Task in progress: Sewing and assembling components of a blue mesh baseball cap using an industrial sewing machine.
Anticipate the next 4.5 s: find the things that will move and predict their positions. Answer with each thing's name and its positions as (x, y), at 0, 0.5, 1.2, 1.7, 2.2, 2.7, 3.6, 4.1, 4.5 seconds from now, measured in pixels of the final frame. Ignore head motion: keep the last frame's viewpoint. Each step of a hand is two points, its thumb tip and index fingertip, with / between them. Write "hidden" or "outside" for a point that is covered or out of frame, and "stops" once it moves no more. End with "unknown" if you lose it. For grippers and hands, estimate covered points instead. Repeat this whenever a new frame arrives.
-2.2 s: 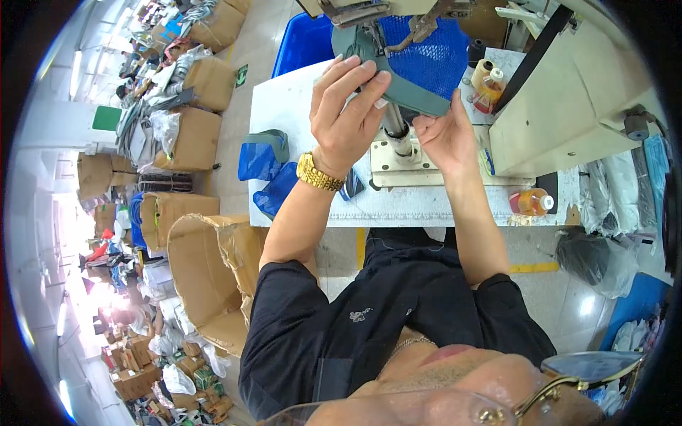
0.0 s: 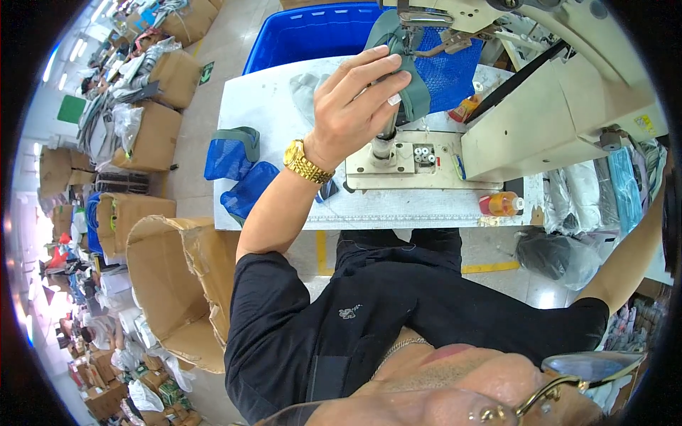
blue mesh cap piece with green trim: (424, 66) (432, 66) (420, 65) (407, 69) (400, 67) (332, 60) (327, 91) (341, 129) (333, 140)
left hand: (390, 88)/(405, 75) (396, 87)/(411, 74) (389, 101)/(404, 89) (368, 89)/(385, 73) (371, 27)/(373, 17) (302, 71)/(300, 90) (385, 98)/(377, 90) (376, 96)/(382, 98) (361, 115)/(360, 94)

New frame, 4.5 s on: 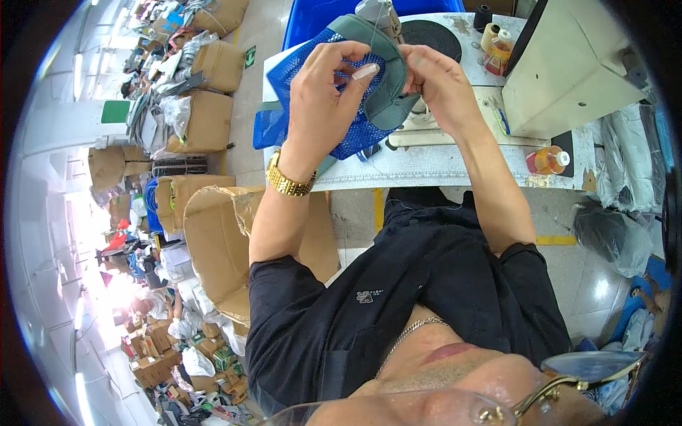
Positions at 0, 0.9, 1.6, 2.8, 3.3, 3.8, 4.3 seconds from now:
blue mesh cap piece with green trim: (350, 94) (387, 123) (389, 87) (410, 24) (400, 22) stops
left hand: (369, 67)/(364, 49) (373, 55)/(363, 52) (351, 7)/outside (372, 47)/(384, 14) (381, 40)/(388, 24) (372, 39)/(385, 24) (373, 38)/(385, 23)
right hand: (406, 58)/(391, 50) (413, 79)/(411, 74) (430, 62)/(414, 37) (421, 19)/outside (416, 1)/outside (415, 9)/(416, 6) (451, 34)/(447, 18)

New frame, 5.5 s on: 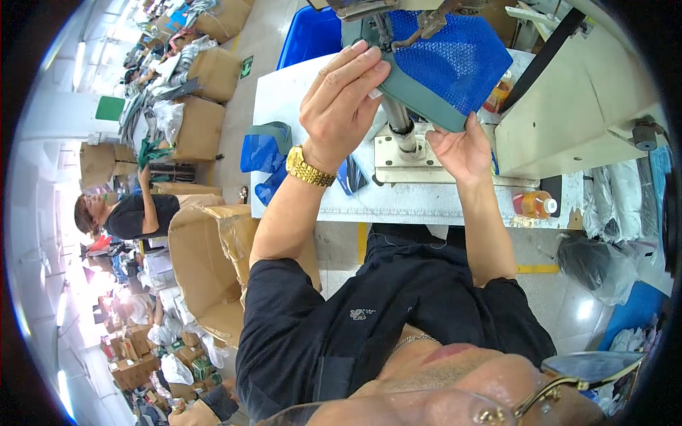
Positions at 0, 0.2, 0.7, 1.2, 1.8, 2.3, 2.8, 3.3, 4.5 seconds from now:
blue mesh cap piece with green trim: (437, 69) (442, 69) (449, 80) (447, 79) (445, 78) (445, 96) (448, 106) (448, 101) (448, 87)
right hand: (476, 115)/(459, 100) (479, 117)/(462, 103) (469, 136)/(444, 118) (454, 172)/(432, 168) (496, 111)/(495, 102) (499, 147)/(498, 151) (500, 155)/(500, 161) (503, 139)/(500, 140) (500, 94)/(495, 103)

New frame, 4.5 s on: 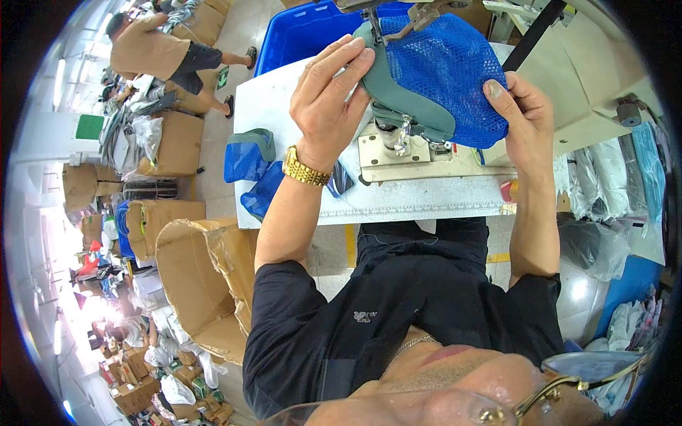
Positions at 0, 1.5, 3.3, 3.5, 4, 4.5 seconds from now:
blue mesh cap piece with green trim: (435, 80) (423, 97) (351, 102) (343, 102) (354, 99) (347, 88)
left hand: (363, 72)/(375, 51) (365, 86)/(374, 57) (366, 54)/outside (354, 54)/(366, 1) (361, 40)/(358, 13) (357, 46)/(341, 35)
right hand: (486, 83)/(481, 93) (422, 73)/(417, 73) (376, 89)/(393, 50) (366, 87)/(392, 43) (382, 69)/(391, 35) (355, 124)/(357, 102)

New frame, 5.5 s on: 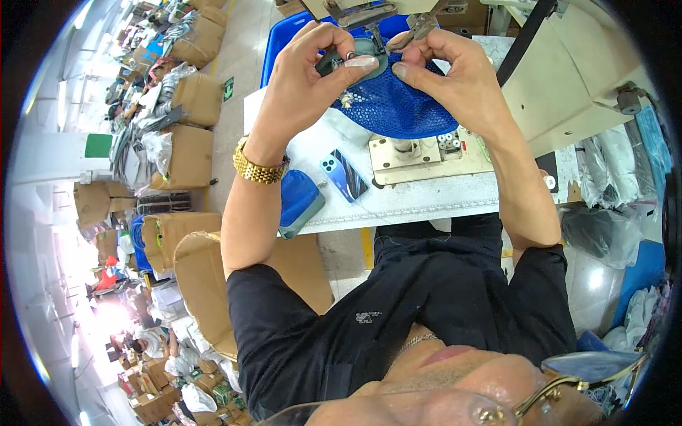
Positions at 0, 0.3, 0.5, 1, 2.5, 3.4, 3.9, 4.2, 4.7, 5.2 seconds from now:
blue mesh cap piece with green trim: (389, 94) (390, 87) (389, 83) (389, 75) (418, 68) (412, 63) (426, 63) (432, 63) (429, 66) (441, 102)
left hand: (371, 69)/(348, 57) (370, 62)/(345, 54) (366, 59)/(341, 55) (367, 57)/(340, 62) (373, 93)/(386, 78) (372, 94)/(385, 73) (371, 94)/(385, 73) (367, 87)/(379, 67) (374, 91)/(375, 66) (376, 88)/(384, 73)
right hand: (399, 69)/(406, 59) (402, 73)/(412, 66) (400, 70)/(409, 61) (401, 52)/(400, 45) (450, 108)/(427, 88) (441, 96)/(421, 85) (456, 96)/(433, 70) (451, 103)/(430, 80) (493, 113)/(466, 100) (481, 143)/(474, 133)

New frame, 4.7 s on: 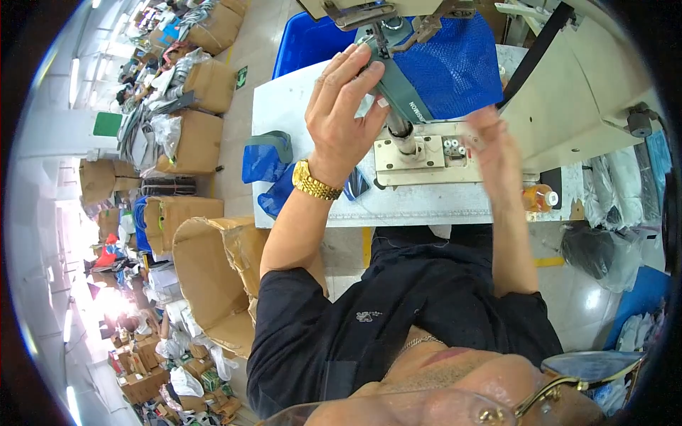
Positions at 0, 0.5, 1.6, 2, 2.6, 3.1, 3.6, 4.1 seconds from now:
blue mesh cap piece with green trim: (437, 69) (448, 107) (451, 114) (451, 113) (451, 109) (449, 101) (448, 89) (434, 94)
left hand: (380, 91)/(381, 66) (381, 88)/(390, 73) (398, 101)/(391, 76) (403, 114)/(391, 78) (400, 103)/(389, 69) (404, 106)/(390, 70) (404, 96)/(386, 58) (399, 106)/(405, 91)
right hand: (500, 123)/(475, 107) (486, 153)/(480, 142) (480, 159)/(483, 125) (480, 154)/(481, 122) (482, 141)/(482, 114) (479, 125)/(479, 92) (476, 100)/(475, 71) (439, 116)/(446, 74)

